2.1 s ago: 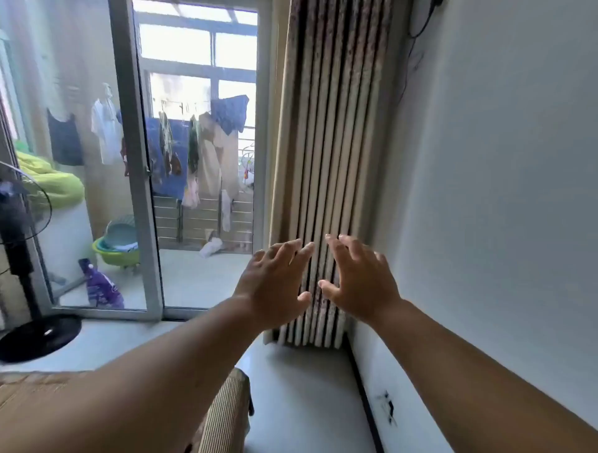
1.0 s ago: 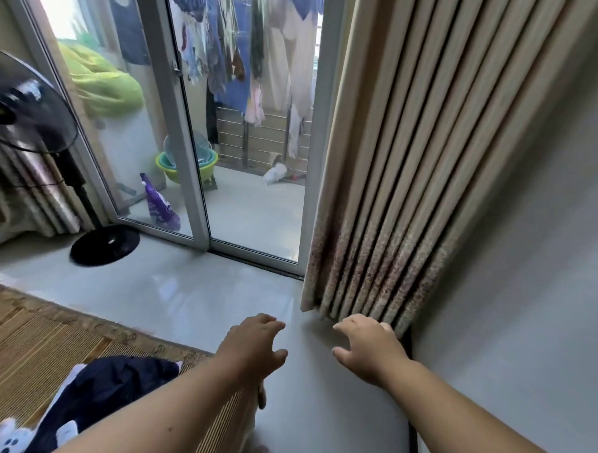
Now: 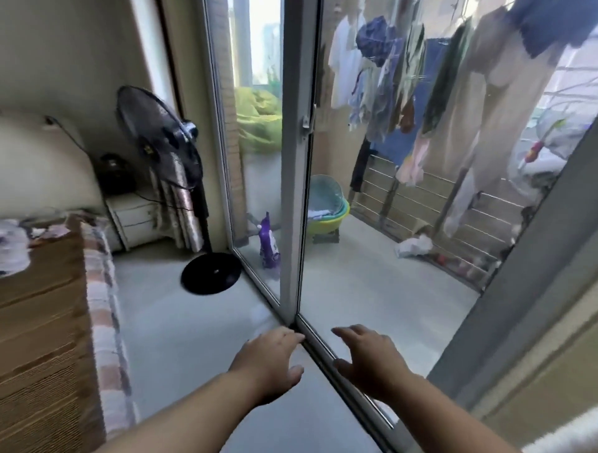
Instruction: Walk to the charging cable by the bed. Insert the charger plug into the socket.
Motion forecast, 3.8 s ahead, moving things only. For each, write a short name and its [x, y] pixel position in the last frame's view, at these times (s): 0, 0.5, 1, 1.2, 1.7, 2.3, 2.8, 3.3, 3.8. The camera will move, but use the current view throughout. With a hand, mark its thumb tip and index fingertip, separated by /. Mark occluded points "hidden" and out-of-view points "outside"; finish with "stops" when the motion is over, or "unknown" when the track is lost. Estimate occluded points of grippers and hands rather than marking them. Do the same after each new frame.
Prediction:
left hand: [302, 362]/[304, 330] [188, 280]/[184, 266] [127, 218]/[123, 213] [113, 200]/[108, 197] [72, 176]/[65, 172] [1, 170]/outside outside outside outside
right hand: [335, 358]/[331, 331] [219, 270]/[215, 252] [153, 208]/[150, 200] [137, 194]/[132, 188] [88, 172]/[83, 168] [22, 164]/[15, 164] outside [0, 213]/outside outside

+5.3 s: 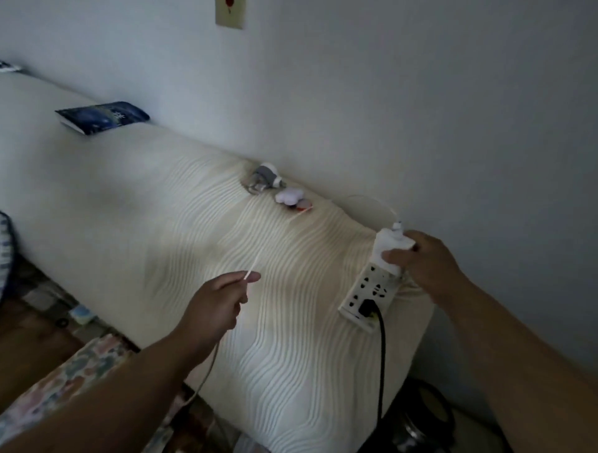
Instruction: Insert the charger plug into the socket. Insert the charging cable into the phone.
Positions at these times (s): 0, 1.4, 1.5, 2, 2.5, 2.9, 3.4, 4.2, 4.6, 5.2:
black smartphone: outside outside outside outside outside outside outside outside outside [66, 431]
white charger plug: [391, 248] [351, 272] [350, 273] [349, 276] [349, 278] [349, 278] [349, 278] hidden hidden hidden
white charging cable: [248, 275] [271, 288] [273, 288] [261, 287] [148, 326] [149, 347] [136, 441] [95, 369] outside outside
left hand: [243, 282]/[261, 274] [271, 290]/[288, 281] [273, 290]/[289, 280] [257, 294]/[273, 285] [104, 348]/[85, 359] [71, 394]/[84, 392] [99, 365]/[114, 349] [80, 422]/[90, 410] outside [65, 452]/[71, 448]
right hand: [383, 252]/[387, 235] [350, 278]/[354, 257] [350, 280]/[353, 260] [299, 283]/[302, 231] [173, 297]/[170, 295] [172, 311]/[168, 310] [116, 331]/[129, 318] [67, 305]/[54, 315] [124, 421]/[125, 437] [115, 415]/[119, 434]

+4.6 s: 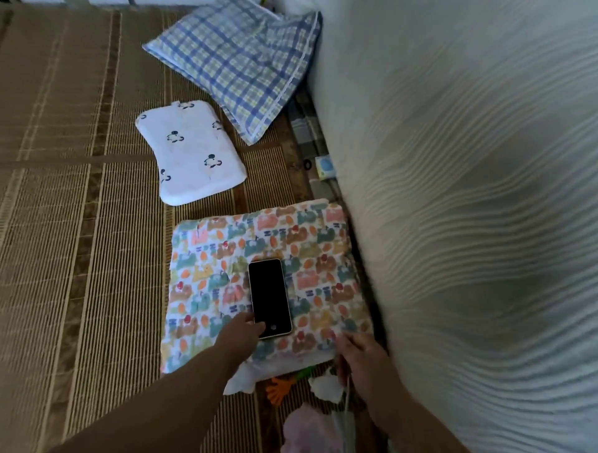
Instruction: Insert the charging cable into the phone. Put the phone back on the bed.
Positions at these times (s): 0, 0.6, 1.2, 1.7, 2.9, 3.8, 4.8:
black smartphone: [270, 297] [281, 280] hidden hidden hidden hidden hidden
white charging cable: [347, 400] [342, 393] [353, 312] hidden hidden hidden hidden
left hand: [263, 321]/[260, 315] [275, 302]/[279, 300] unknown
right hand: [336, 332]/[333, 356] [332, 318]/[325, 340] unknown

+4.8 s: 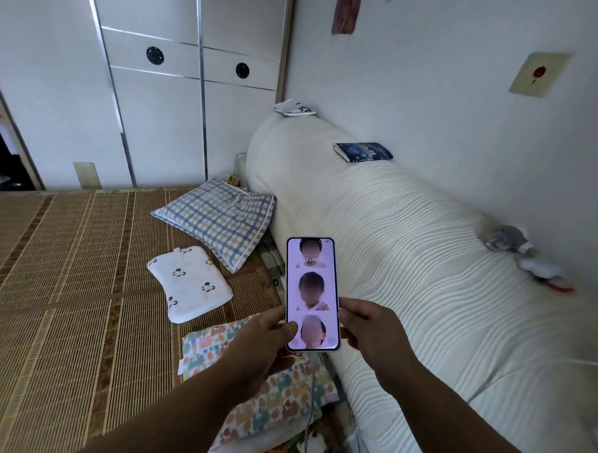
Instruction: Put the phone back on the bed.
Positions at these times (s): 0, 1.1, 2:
black smartphone: [312, 293] [298, 305] [263, 375]
left hand: [296, 320]/[311, 307] [285, 329]/[295, 317] [258, 395]/[252, 390]
right hand: [340, 313]/[324, 301] [318, 318]/[308, 311] [279, 388]/[274, 376]

